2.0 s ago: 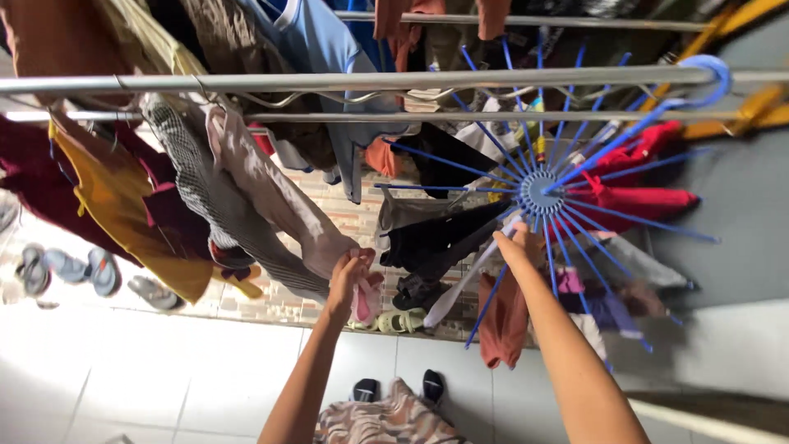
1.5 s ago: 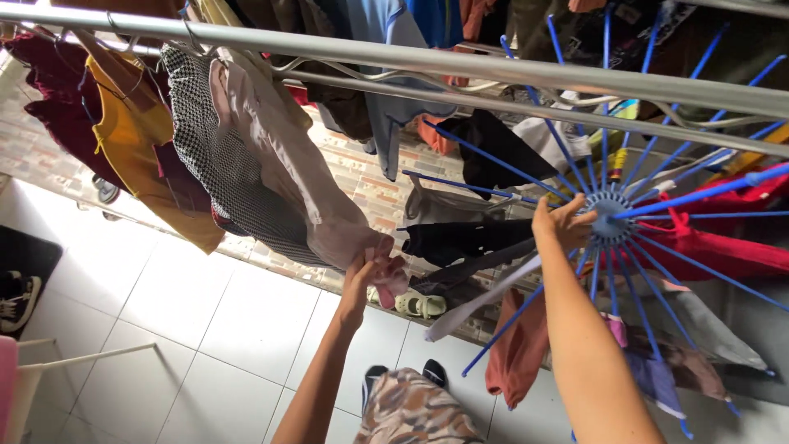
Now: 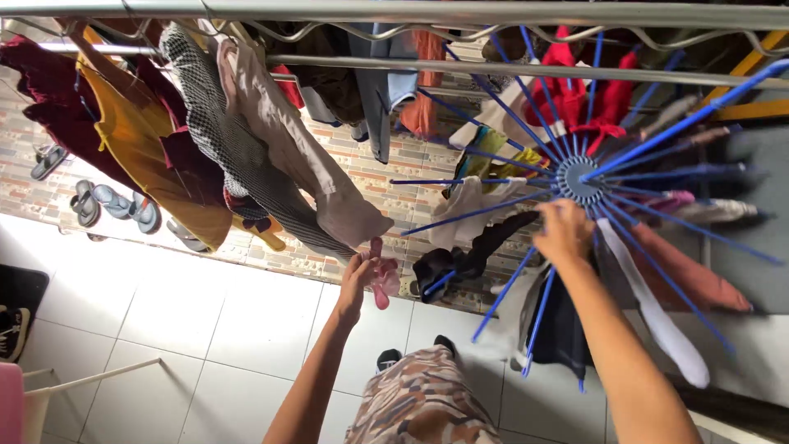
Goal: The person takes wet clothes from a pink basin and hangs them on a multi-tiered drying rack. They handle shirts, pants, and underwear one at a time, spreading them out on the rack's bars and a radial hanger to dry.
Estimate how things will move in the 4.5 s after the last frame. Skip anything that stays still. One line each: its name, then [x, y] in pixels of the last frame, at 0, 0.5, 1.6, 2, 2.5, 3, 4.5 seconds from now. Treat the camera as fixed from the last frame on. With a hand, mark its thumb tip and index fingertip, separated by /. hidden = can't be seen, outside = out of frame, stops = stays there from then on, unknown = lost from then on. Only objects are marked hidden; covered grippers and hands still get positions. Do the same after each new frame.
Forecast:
pink underwear: [382, 276] [390, 299] [333, 290] [341, 278] [392, 276] [417, 264] [427, 256]
blue radial hanger: [577, 180] [574, 194] [550, 199] [554, 204] [552, 206] [563, 206] [559, 205]
left hand: [376, 259]/[376, 255] [395, 265]/[398, 261] [333, 260]/[337, 250] [344, 250]/[351, 244] [396, 246]/[401, 235] [403, 254]/[410, 246] [370, 271]/[364, 262]
right hand: [538, 236]/[536, 212] [446, 302]/[441, 299] [403, 236]/[411, 200] [412, 237]/[420, 230] [405, 250]/[403, 244] [430, 234]/[430, 240] [465, 199]/[466, 184]

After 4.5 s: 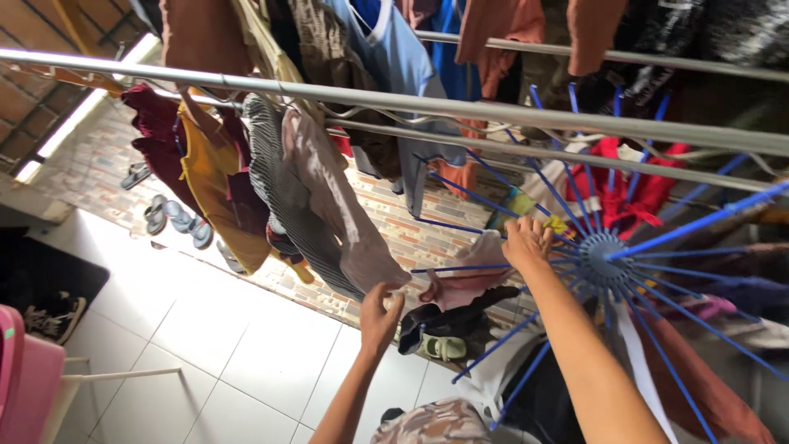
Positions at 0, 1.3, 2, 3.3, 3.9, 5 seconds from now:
blue radial hanger: [604, 259] [544, 282] stops
left hand: [404, 295]/[399, 285] outside outside outside outside outside
right hand: [506, 241]/[508, 227] [108, 331]/[105, 322] outside outside outside outside

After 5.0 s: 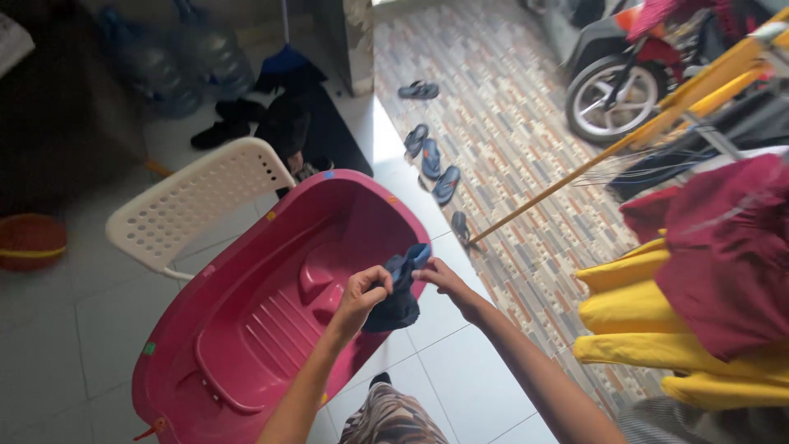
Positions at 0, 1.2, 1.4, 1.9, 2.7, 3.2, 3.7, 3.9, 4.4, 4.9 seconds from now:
navy underwear with blue waistband: [397, 294] outside outside outside outside outside outside outside outside outside
left hand: [384, 295]/[392, 292] outside outside outside outside outside outside outside outside outside
right hand: [407, 271]/[410, 262] outside outside outside outside outside outside outside outside outside

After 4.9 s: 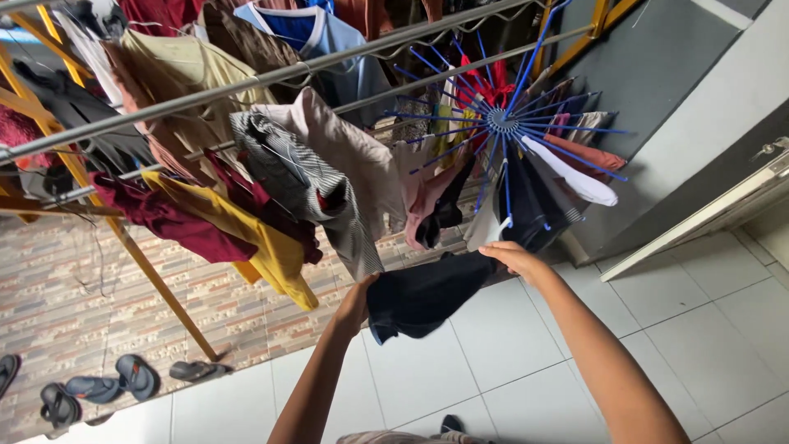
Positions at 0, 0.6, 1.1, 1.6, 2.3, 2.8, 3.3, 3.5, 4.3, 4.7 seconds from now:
blue radial hanger: [501, 122] [501, 122] [501, 122] [501, 122] [501, 122] [501, 122] [496, 119] [494, 116] stops
navy underwear with blue waistband: [423, 295] [427, 287] [441, 266] [456, 237] [462, 199] [464, 205] [461, 220] stops
left hand: [378, 273]/[382, 284] [417, 250]/[414, 257] [432, 224]/[430, 237] [463, 194]/[463, 199] [490, 151]/[481, 155] [482, 157]/[475, 159] [437, 116]/[429, 109] [418, 116]/[409, 106] [409, 116]/[406, 114] [413, 107]/[406, 99]
right hand: [479, 249]/[483, 247] [484, 209]/[484, 215] [484, 185]/[484, 190] [490, 150]/[490, 155] [500, 121]/[499, 125] [507, 113]/[506, 117] [476, 96]/[474, 96] [459, 91]/[458, 88] [394, 77]/[396, 77] [422, 80]/[419, 76]

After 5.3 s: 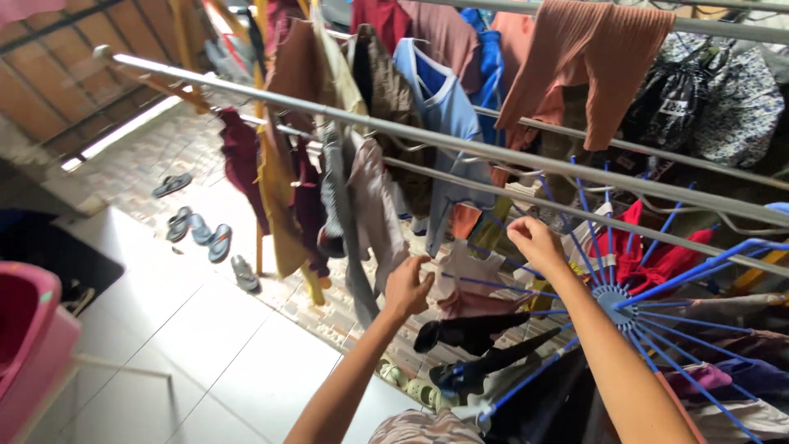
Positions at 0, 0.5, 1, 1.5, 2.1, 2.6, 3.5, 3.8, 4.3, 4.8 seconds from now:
maroon ruffled top on hanger: [242, 160] [242, 160] [242, 160] [242, 160] [242, 160] [242, 160] [242, 160] [242, 160] [242, 160] [200, 148]
empty wire hanger: hidden hidden hidden hidden [132, 151] [126, 133] [184, 166] [203, 153] [185, 132] [156, 125]
left hand: [433, 276]/[429, 260] [338, 324]/[335, 309] [117, 352]/[123, 336] outside [1, 252]/[8, 247] [45, 198]/[52, 197] [114, 166]/[124, 168] [115, 167]/[123, 166] [130, 174]/[139, 175] [148, 160]/[160, 161]
right hand: [508, 235]/[508, 230] [428, 268]/[427, 262] [217, 272]/[218, 265] [120, 246]/[127, 237] [141, 141]/[159, 135] [122, 110]/[128, 107] [182, 146]/[184, 152] [212, 139]/[212, 142] [188, 129]/[200, 126] [173, 124]/[182, 119]

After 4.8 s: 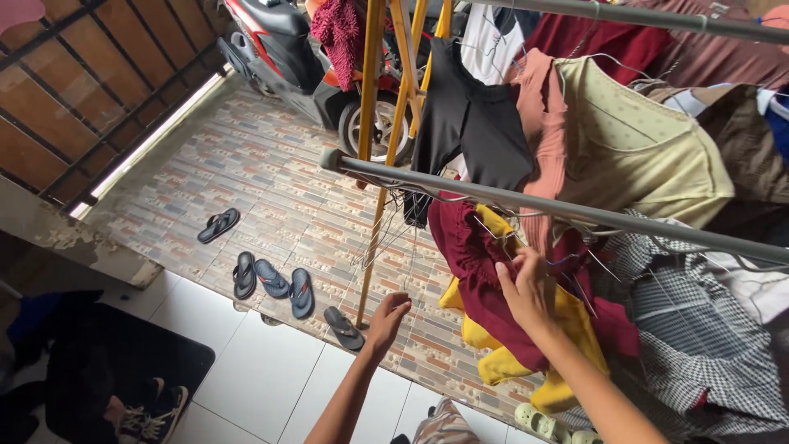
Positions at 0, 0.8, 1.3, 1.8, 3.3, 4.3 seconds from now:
maroon ruffled top on hanger: [481, 271] [408, 271] [414, 265] stops
yellow shirt on hanger: [555, 339] [555, 339] [555, 339] [539, 342] [503, 334] [499, 316]
dark maroon shirt on hanger: [598, 302] [598, 302] [598, 302] [598, 302] [598, 302] [594, 356]
left hand: [411, 303]/[408, 294] [387, 332]/[384, 317] [391, 339]/[388, 323] [470, 361]/[463, 340] [478, 363]/[471, 343] [524, 369]/[515, 346]
right hand: [500, 266]/[516, 256] [431, 243]/[427, 241] [449, 259]/[454, 253] [579, 296]/[586, 292] [542, 284]/[550, 271] [671, 299]/[661, 306]

